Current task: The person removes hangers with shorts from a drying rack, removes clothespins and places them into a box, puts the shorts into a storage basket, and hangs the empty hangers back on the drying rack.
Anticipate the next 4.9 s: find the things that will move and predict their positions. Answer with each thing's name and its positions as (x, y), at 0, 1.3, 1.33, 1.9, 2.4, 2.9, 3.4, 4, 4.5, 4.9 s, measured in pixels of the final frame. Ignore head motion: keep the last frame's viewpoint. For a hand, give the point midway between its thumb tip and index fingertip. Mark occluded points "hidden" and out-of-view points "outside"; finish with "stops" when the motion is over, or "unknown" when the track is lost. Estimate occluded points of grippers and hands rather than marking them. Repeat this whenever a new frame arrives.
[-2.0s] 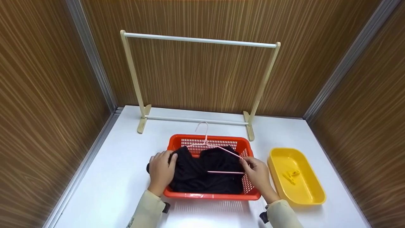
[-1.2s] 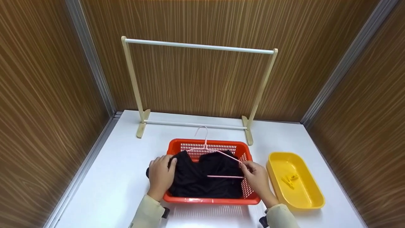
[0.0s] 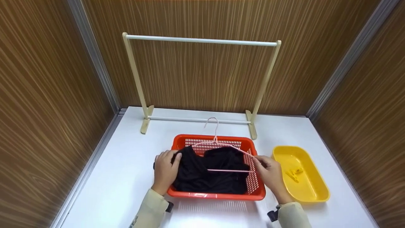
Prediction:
pink wire hanger: (215, 156) (232, 159) (233, 159) (248, 156) (256, 154) (259, 152) (262, 151) (263, 150) (260, 150) (255, 150)
right hand: (256, 158) (275, 161) (276, 161) (293, 165) (302, 165) (304, 166) (306, 166) (305, 167) (304, 167) (298, 166)

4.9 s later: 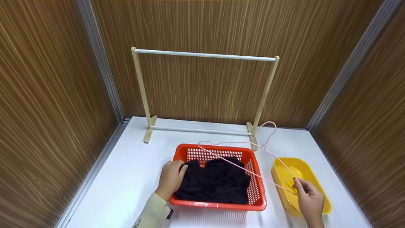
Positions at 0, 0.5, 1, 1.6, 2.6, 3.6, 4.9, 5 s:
pink wire hanger: (256, 161) (253, 159) (250, 160) (245, 162) (246, 164) (243, 163) (235, 92) (236, 88)
right hand: (298, 177) (294, 176) (290, 177) (284, 179) (287, 181) (282, 180) (280, 105) (280, 98)

